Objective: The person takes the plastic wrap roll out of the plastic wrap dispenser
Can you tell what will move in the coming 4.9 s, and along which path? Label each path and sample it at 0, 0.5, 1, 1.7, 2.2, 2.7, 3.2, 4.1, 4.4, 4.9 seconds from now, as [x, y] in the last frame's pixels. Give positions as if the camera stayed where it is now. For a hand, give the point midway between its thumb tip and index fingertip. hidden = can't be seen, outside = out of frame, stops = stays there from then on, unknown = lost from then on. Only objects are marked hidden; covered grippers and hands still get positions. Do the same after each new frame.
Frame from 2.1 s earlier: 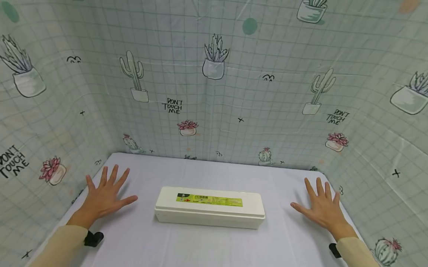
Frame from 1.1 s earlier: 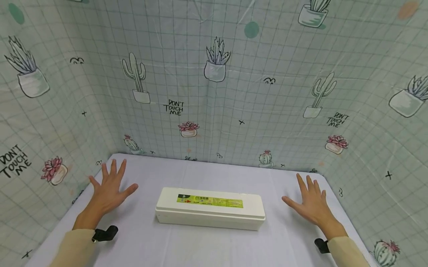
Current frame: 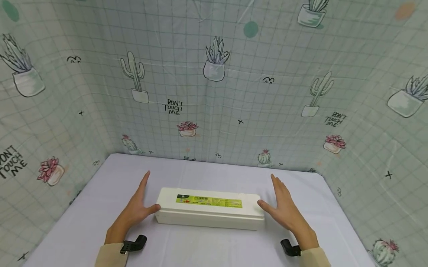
left hand: [160, 185] [172, 194] [172, 197] [172, 202] stops
right hand: [266, 186] [249, 188] [240, 194] [238, 197] [237, 200] [236, 204] stops

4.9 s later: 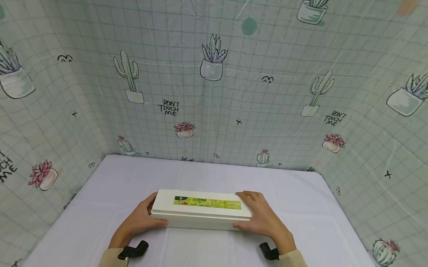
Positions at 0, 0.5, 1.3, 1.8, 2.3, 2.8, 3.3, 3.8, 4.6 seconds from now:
white dispenser lid with yellow-green label: [207, 204] [208, 203] [208, 203] [208, 203] [208, 204] [209, 198] [213, 198] [222, 191] [240, 183]
right hand: [236, 207] [235, 206] [235, 206] [234, 206] [235, 207] [236, 206] [239, 203] [247, 200] [264, 195]

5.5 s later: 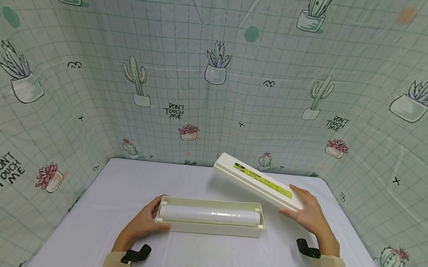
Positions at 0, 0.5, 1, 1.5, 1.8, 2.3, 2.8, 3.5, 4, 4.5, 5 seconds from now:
white dispenser lid with yellow-green label: [262, 182] [272, 183] [283, 184] [293, 190] [295, 191] [304, 194] [311, 197] [314, 200] [313, 201] [313, 202] [313, 205]
right hand: [285, 195] [294, 197] [304, 201] [314, 207] [316, 209] [326, 213] [333, 215] [336, 218] [337, 220] [337, 222] [336, 223]

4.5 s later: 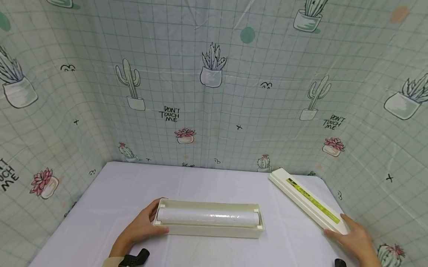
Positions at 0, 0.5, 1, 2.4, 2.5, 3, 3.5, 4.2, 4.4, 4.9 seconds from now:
right hand: [335, 221] [334, 222] [333, 222] [301, 198] [298, 197] [291, 195] [276, 194] [257, 192] [253, 194] [247, 199]

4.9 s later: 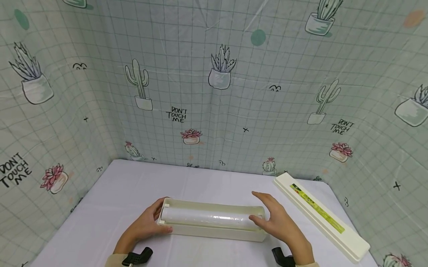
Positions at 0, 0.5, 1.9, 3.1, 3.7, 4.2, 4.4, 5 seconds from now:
right hand: [252, 203] [248, 209] [243, 218] [244, 213] [243, 215] [242, 215] [242, 214] [245, 211]

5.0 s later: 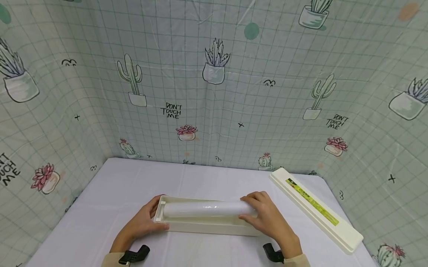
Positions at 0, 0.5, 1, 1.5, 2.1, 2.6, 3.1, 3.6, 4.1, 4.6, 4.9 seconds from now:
plastic wrap roll: [213, 209] [217, 208] [220, 204] [224, 200] [229, 196] [233, 194] [236, 192] [239, 190] [242, 190] [249, 190] [252, 191]
right hand: [241, 207] [244, 206] [248, 204] [252, 201] [257, 199] [261, 197] [262, 196] [265, 196] [267, 196] [273, 198] [274, 199]

